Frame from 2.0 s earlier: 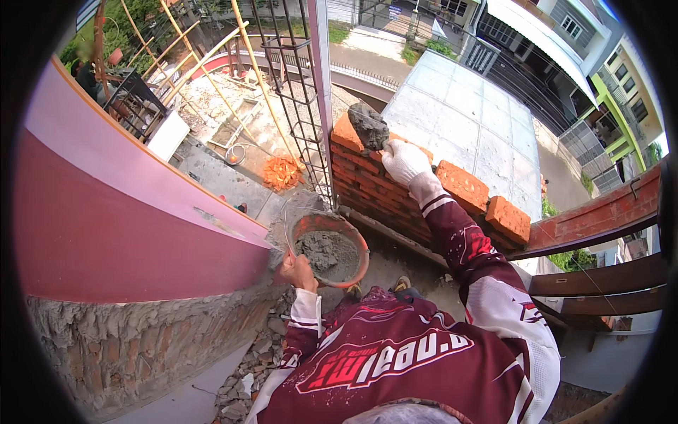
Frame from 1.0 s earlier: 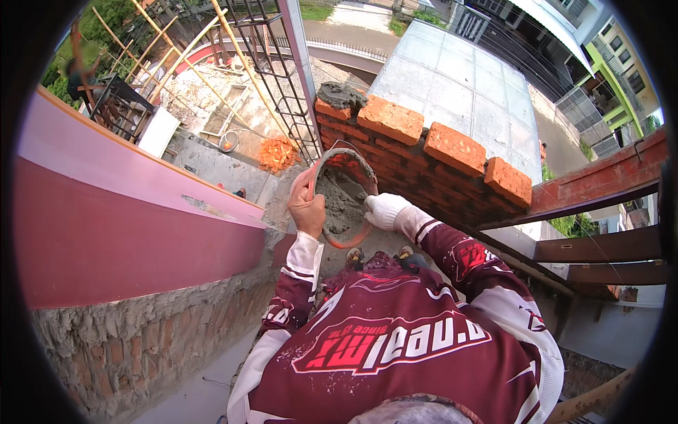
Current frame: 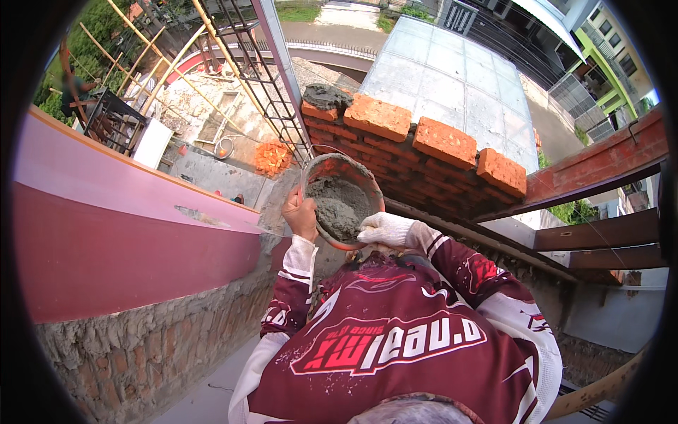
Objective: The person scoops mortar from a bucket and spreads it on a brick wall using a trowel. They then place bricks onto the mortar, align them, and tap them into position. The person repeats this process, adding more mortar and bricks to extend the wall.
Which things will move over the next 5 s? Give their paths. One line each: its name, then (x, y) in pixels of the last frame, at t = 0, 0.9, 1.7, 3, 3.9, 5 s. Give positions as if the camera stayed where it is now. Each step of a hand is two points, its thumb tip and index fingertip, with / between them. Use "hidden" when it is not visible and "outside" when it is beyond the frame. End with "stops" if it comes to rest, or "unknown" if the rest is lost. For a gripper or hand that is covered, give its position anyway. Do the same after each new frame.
orange plastic mortar bucket: (341, 201) (315, 230) (314, 238) (330, 199) (332, 206) (351, 196)
pointed metal trowel: (344, 220) (362, 120) (353, 83) (333, 201) (340, 213) (355, 222)
left hand: (310, 200)/(307, 183) (290, 240)/(282, 228) (291, 253)/(282, 239) (304, 192)/(305, 179) (307, 205)/(310, 198) (327, 189)/(331, 178)
right hand: (360, 236)/(369, 242) (387, 154)/(391, 141) (376, 75)/(376, 70) (355, 210)/(357, 206) (351, 235)/(355, 228) (368, 231)/(375, 231)

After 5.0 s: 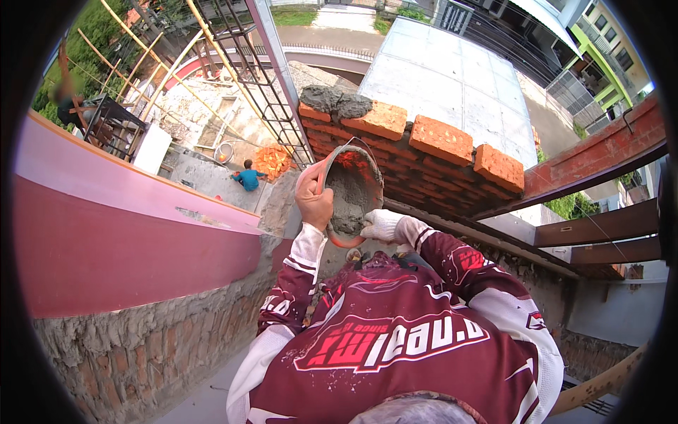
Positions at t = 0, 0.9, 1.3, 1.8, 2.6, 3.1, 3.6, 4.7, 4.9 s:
orange plastic mortar bucket: (347, 195) (348, 202) (354, 194) (341, 208) (348, 197) (344, 191) (347, 199) (334, 214) (323, 219)
pointed metal trowel: (353, 220) (347, 229) (370, 191) (403, 112) (366, 179) (363, 181) (356, 205) (423, 122) (444, 120)
left hand: (324, 189)/(327, 178) (318, 196)/(320, 183) (324, 195)/(317, 177) (315, 210)/(307, 193) (324, 189)/(318, 198) (320, 188)/(316, 193) (320, 194)/(321, 196) (308, 216)/(304, 199) (297, 224)/(291, 208)
right hand: (366, 230)/(372, 229) (356, 244)/(363, 243) (389, 209)/(398, 214) (423, 140)/(427, 136) (374, 211)/(376, 208) (381, 211)/(386, 204) (376, 227)/(380, 220) (438, 150)/(443, 144) (458, 154)/(460, 143)

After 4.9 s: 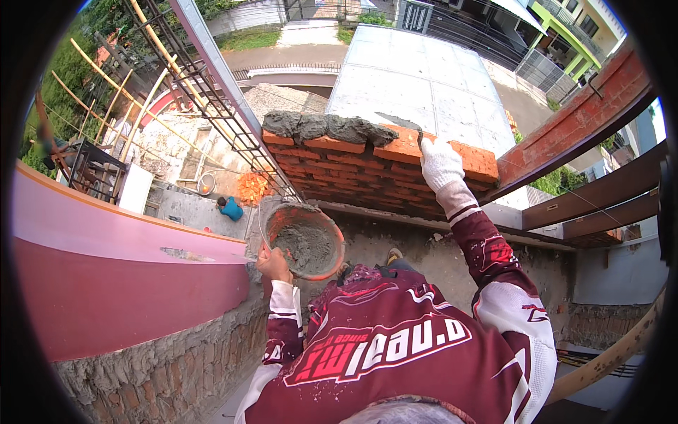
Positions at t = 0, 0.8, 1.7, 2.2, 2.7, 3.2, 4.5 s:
orange plastic mortar bucket: (303, 241) (299, 254) (299, 240) (303, 264) (308, 303) (316, 291) (304, 255)
pointed metal trowel: (406, 124) (385, 126) (335, 175) (338, 86) (283, 108) (305, 115) (390, 104)
left hand: (278, 249)/(270, 234) (275, 261)/(265, 246) (278, 250)/(273, 238) (285, 281)/(279, 272) (302, 325)/(293, 323) (311, 317)/(305, 316) (288, 275)/(279, 266)
right hand: (425, 156)/(426, 145) (415, 146)/(413, 132) (363, 203)/(365, 190) (360, 91)/(359, 79) (308, 98)/(300, 95) (323, 101)/(320, 99) (414, 101)/(415, 103)

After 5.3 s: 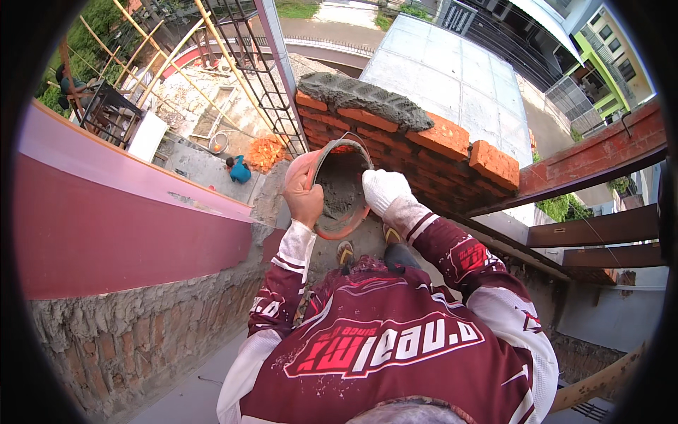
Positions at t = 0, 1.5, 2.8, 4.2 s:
orange plastic mortar bucket: (334, 189) (421, 205) (417, 202) (386, 188)
pointed metal trowel: (358, 173) (406, 231) (400, 230) (398, 172)
left hand: (315, 184)/(318, 178) (390, 205)/(388, 208) (388, 201)/(387, 203) (354, 190)/(351, 175)
right hand: (368, 200)/(372, 196) (420, 250)/(422, 245) (409, 250)/(409, 247) (413, 203)/(411, 199)

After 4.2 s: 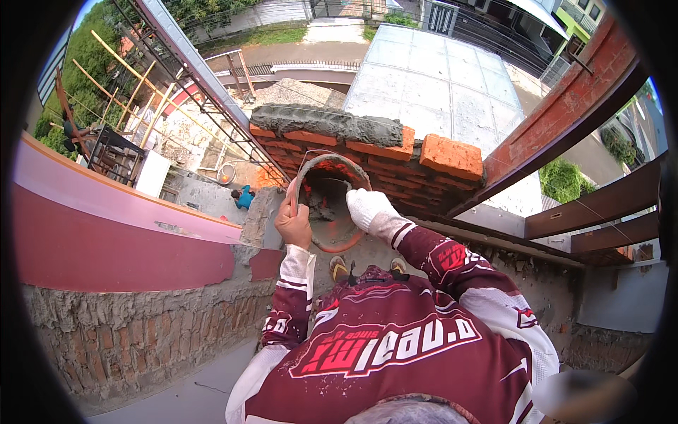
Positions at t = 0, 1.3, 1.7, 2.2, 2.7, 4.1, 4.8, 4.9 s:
orange plastic mortar bucket: (329, 201) (346, 199) (348, 206) (335, 196) (347, 202) (360, 209) (353, 224) (351, 225)
pointed metal trowel: (338, 184) (349, 204) (350, 228) (357, 175) (336, 228) (352, 237) (439, 113) (437, 107)
left hand: (299, 208)/(295, 195) (328, 185)/(324, 193) (337, 203)/(331, 211) (314, 199)/(308, 208) (310, 203)/(306, 209) (332, 210)/(327, 219) (321, 225)/(319, 223) (319, 226)/(317, 222)
right hand: (356, 212)/(356, 208) (369, 219)/(369, 216) (360, 244)/(365, 244) (375, 204)/(377, 200) (347, 247)/(356, 249) (361, 255)/(370, 256) (463, 145)/(471, 145) (462, 137)/(467, 135)

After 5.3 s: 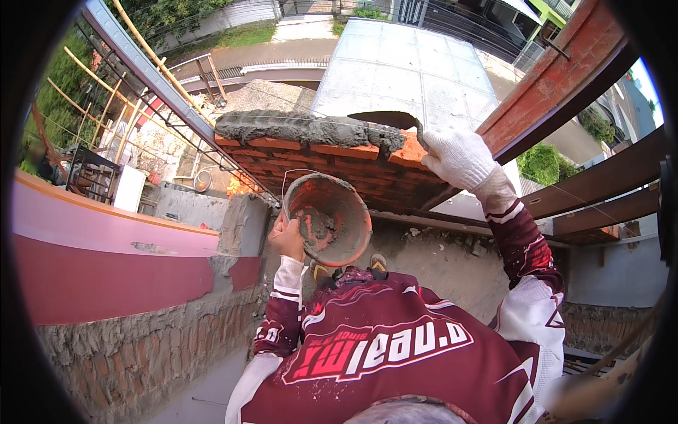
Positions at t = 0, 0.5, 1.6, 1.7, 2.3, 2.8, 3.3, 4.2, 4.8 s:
orange plastic mortar bucket: (326, 219) (324, 207) (321, 203) (320, 204) (295, 235) (276, 255) (267, 258) (264, 251) (259, 265)
pointed metal trowel: (394, 121) (324, 215) (329, 233) (329, 237) (397, 108) (395, 92) (338, 120) (359, 100) (398, 124)
left hand: (295, 218)/(290, 202) (289, 204)/(290, 191) (318, 217)/(315, 224) (315, 222)/(312, 228) (261, 244)/(261, 238) (248, 267)/(243, 256) (242, 270)/(236, 259) (241, 262)/(237, 250) (237, 278)/(233, 267)
right hand: (429, 157)/(430, 145) (351, 230)/(350, 227) (339, 246)/(344, 243) (328, 258)/(332, 254) (415, 155)/(426, 148) (425, 123)/(428, 112) (353, 113)/(363, 112) (379, 97)/(383, 93) (405, 110)/(411, 109)

